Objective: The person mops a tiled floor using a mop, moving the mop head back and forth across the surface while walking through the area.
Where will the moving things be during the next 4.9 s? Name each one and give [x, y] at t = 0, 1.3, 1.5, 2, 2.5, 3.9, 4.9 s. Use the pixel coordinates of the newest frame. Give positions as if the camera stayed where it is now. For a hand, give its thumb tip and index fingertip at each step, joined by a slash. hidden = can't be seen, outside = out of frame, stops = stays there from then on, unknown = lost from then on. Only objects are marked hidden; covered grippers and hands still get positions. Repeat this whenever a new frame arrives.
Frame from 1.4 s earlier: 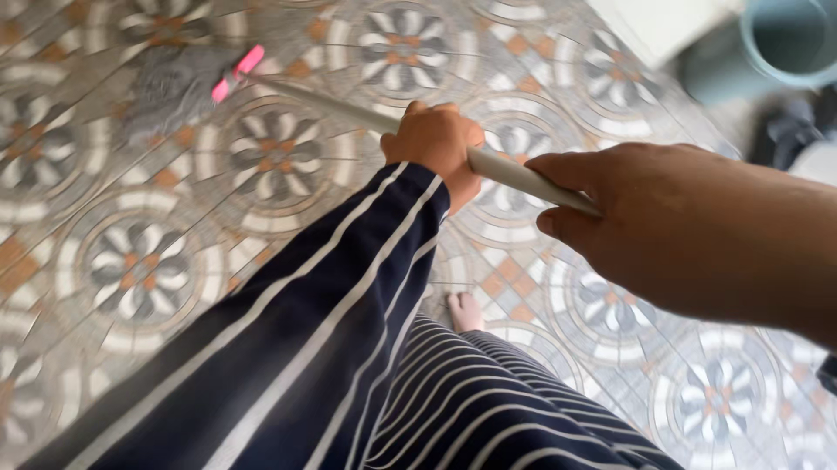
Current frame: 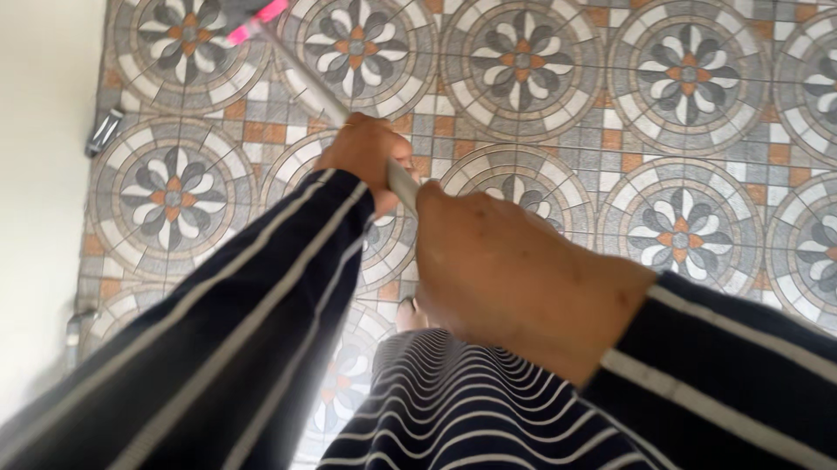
string mop with grey handle and pink clamp: [324, 99] [473, 57] [490, 54] [417, 48] [389, 60] [341, 58] [331, 70]
left hand: [399, 181]/[398, 178] [483, 174]/[485, 170] [516, 158]/[516, 156] [460, 173]/[451, 166] [441, 180]/[439, 174] [404, 177]/[416, 161] [425, 168]/[395, 164]
right hand: [436, 294]/[451, 248] [376, 232]/[410, 239] [398, 223]/[425, 233] [415, 294]/[436, 277] [427, 253]/[454, 213] [371, 233]/[418, 214] [366, 240]/[407, 216]

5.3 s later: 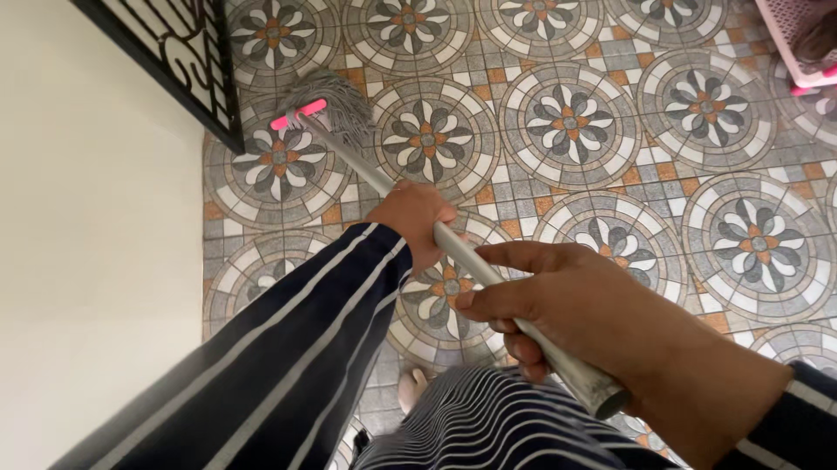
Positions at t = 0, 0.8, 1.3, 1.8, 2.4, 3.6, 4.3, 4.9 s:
string mop with grey handle and pink clamp: [366, 170] [387, 164] [322, 205] [351, 166] [356, 158] [342, 177] [380, 113] [442, 125]
left hand: [466, 235]/[435, 242] [464, 219]/[436, 218] [427, 251]/[416, 248] [451, 231]/[431, 230] [440, 253]/[439, 241] [432, 250]/[430, 243] [456, 207]/[460, 203] [495, 222]/[491, 215]
right hand: [466, 300]/[480, 277] [477, 295]/[473, 265] [489, 312]/[458, 256] [461, 298]/[453, 251] [484, 304]/[464, 237] [479, 332]/[469, 266] [468, 279]/[489, 232] [491, 285]/[489, 256]

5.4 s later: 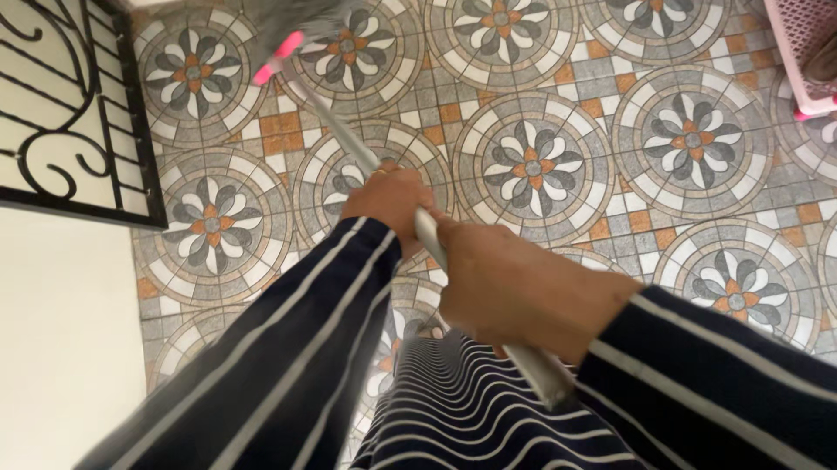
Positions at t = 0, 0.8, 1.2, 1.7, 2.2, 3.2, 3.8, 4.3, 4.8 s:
string mop with grey handle and pink clamp: [353, 145] [312, 129] [370, 91] [389, 106] [271, 274] [383, 116] [413, 117] [325, 243] [304, 285]
left hand: [432, 226]/[422, 224] [415, 212]/[416, 206] [432, 208]/[438, 200] [452, 207]/[454, 204] [385, 303]/[380, 291] [444, 215]/[449, 211] [456, 215]/[470, 199] [425, 286]/[410, 286] [410, 272]/[401, 275]
right hand: [467, 304]/[458, 253] [420, 270]/[421, 199] [404, 278]/[434, 222] [466, 285]/[462, 232] [461, 347]/[402, 299] [436, 292]/[459, 235] [459, 279]/[475, 259] [462, 348]/[449, 314] [415, 303]/[418, 285]

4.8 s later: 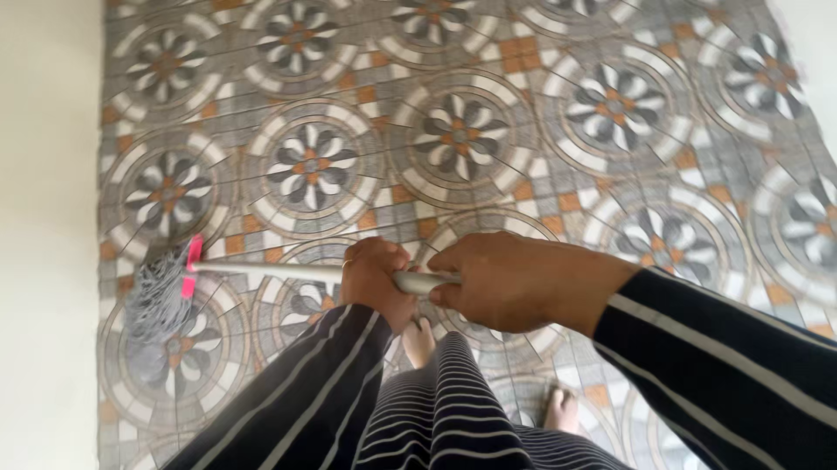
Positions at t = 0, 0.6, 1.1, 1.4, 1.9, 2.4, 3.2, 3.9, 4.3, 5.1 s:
string mop with grey handle and pink clamp: [314, 273] [414, 122] [475, 94] [442, 132] [324, 249] [327, 229] [467, 109] [467, 125] [388, 198] [367, 143]
left hand: [416, 272]/[407, 275] [464, 219]/[470, 214] [493, 198]/[497, 192] [480, 225]/[479, 218] [413, 299]/[403, 294] [428, 254]/[424, 253] [480, 226]/[496, 225] [502, 239]/[497, 244] [481, 272]/[467, 282] [467, 215]/[449, 222]
right hand: [426, 298]/[427, 282] [473, 243]/[492, 246] [458, 263]/[478, 241] [484, 308]/[510, 253] [492, 360]/[449, 310] [447, 284]/[475, 295] [445, 298]/[478, 302] [492, 348]/[527, 313] [554, 373]/[550, 322] [475, 263]/[488, 251]

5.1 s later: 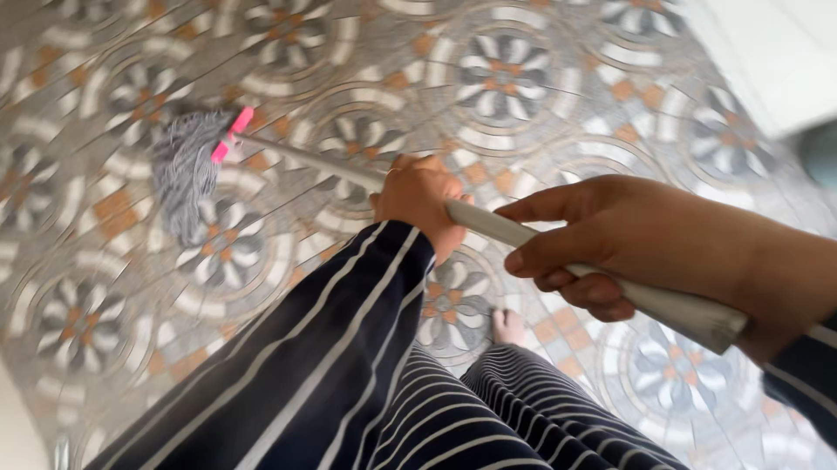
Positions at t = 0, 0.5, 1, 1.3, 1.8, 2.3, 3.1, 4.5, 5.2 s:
string mop with grey handle and pink clamp: [351, 172] [422, 115] [437, 124] [420, 191] [337, 271] [360, 184] [449, 128] [421, 149] [429, 168]
left hand: [468, 206]/[453, 219] [483, 206]/[484, 207] [485, 193]/[490, 198] [483, 247]/[482, 254] [437, 272]/[427, 284] [471, 234]/[468, 230] [484, 216]/[482, 208] [482, 239]/[469, 239] [480, 256]/[459, 253]
right hand: [518, 257]/[512, 237] [465, 290]/[498, 241] [497, 317]/[493, 254] [587, 345]/[531, 249] [555, 335]/[480, 276] [515, 334]/[512, 254] [454, 312]/[449, 320] [493, 339]/[507, 342] [489, 347]/[495, 348]

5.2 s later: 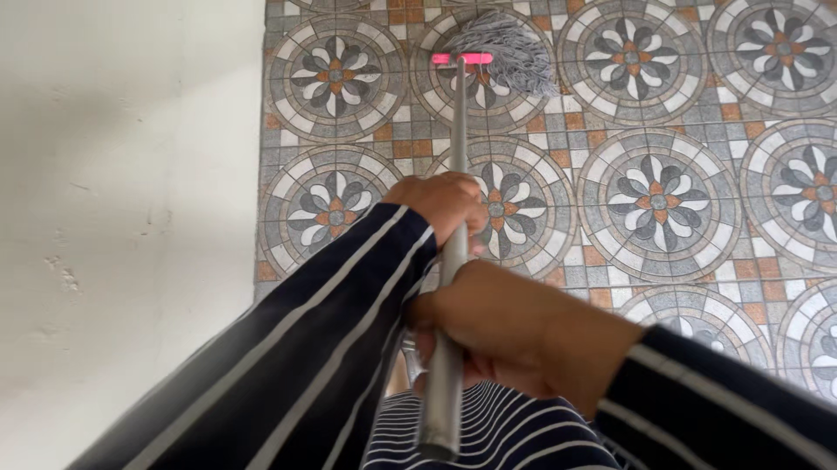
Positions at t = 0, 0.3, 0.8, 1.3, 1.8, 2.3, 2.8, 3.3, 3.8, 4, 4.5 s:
string mop with grey handle and pink clamp: [459, 146] [450, 146] [451, 145] [420, 126] [413, 112] [385, 114] [411, 94] [395, 120] [385, 114] [386, 112] [377, 72]
left hand: [474, 253]/[457, 240] [481, 250]/[459, 234] [468, 256]/[452, 238] [456, 236]/[436, 226] [452, 224]/[428, 218] [441, 227]/[413, 210] [459, 211]/[432, 195] [427, 226]/[425, 209] [425, 221]/[427, 224] [456, 202]/[433, 202] [447, 159]/[418, 157]
right hand: [405, 313]/[417, 322] [408, 309]/[423, 317] [385, 306]/[401, 324] [387, 285]/[404, 294] [423, 283]/[440, 275] [370, 290]/[416, 224] [369, 260]/[435, 220] [395, 289]/[426, 237] [420, 279]/[430, 225] [405, 255]/[429, 205] [371, 215]/[417, 168]

